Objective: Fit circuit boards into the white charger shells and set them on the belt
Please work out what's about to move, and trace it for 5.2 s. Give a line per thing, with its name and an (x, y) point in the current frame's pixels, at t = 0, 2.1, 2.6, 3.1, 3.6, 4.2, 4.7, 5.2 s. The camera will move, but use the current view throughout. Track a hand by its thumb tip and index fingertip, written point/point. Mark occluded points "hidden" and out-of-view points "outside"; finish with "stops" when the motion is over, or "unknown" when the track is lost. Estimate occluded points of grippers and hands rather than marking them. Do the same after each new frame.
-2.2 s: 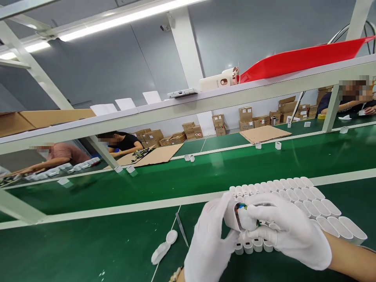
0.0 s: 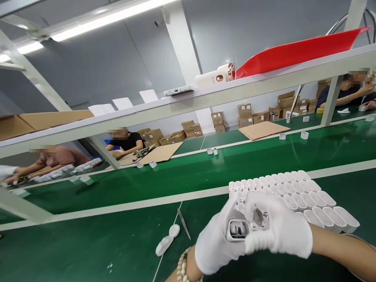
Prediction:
white charger shell: (237, 230) (269, 162) stops
white charger shell: hidden hidden (232, 231) (240, 216) (241, 218) stops
small white plug cap: (175, 230) hidden (232, 212) (238, 211) hidden hidden hidden hidden

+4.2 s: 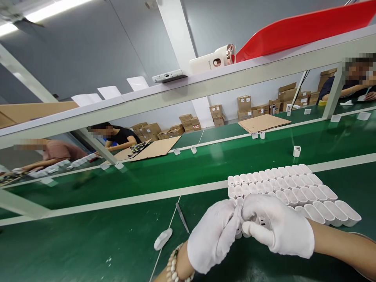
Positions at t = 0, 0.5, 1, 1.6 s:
left hand: (242, 218)/(241, 236) (242, 224)/(238, 239) (243, 228)/(239, 239) (243, 232)/(230, 240)
right hand: (247, 223)/(253, 229) (248, 225)/(255, 236) (246, 224)/(250, 233) (250, 225)/(263, 233)

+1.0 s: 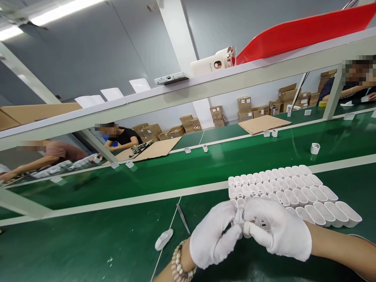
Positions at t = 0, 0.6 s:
left hand: (244, 228)/(240, 239) (244, 232)/(231, 241)
right hand: (247, 224)/(251, 233) (251, 225)/(264, 234)

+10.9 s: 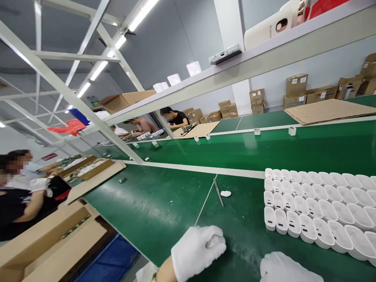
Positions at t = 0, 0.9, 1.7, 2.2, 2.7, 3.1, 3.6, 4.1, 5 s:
white charger shell: (270, 218) (270, 218) (270, 218) (270, 218) (270, 218) (269, 214) (266, 215) (263, 217) (263, 224)
left hand: (218, 238)/(218, 239) (246, 215)/(240, 220) (250, 237)/(244, 242) (210, 195)/(210, 196) (237, 205)/(231, 221) (269, 223)/(267, 219) (269, 226)/(267, 221) (268, 220)/(266, 217) (257, 214)/(268, 214)
right hand: (258, 277)/outside outside outside outside outside (256, 277)/(265, 281) outside outside outside

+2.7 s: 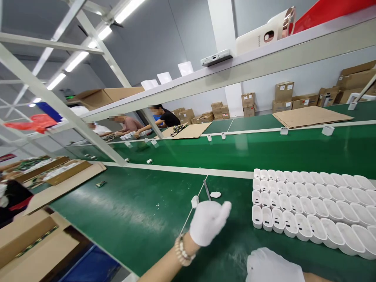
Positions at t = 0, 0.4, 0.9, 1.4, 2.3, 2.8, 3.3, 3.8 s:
white charger shell: (257, 216) (256, 214) (254, 214) (251, 216) (251, 224) (251, 228) hidden hidden
left hand: (226, 206)/(220, 222) (256, 222)/(255, 218) (257, 225)/(254, 221) (256, 219)/(253, 216) (245, 214)/(256, 213) (247, 226)/(258, 215) (254, 230)/(258, 216) (258, 230)/(258, 221)
right hand: outside/(245, 281) (243, 277)/(251, 281) outside outside outside outside outside outside

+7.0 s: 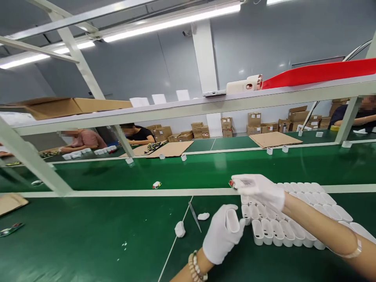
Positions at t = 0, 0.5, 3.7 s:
white charger shell: (233, 222) (260, 210) (267, 245)
circuit board with white cap: (234, 184) (273, 207) (268, 246)
left hand: (243, 217)/(240, 208) (255, 199)/(256, 175) unknown
right hand: (233, 190)/(230, 182) (280, 218)/(281, 212) (266, 234)/(269, 248)

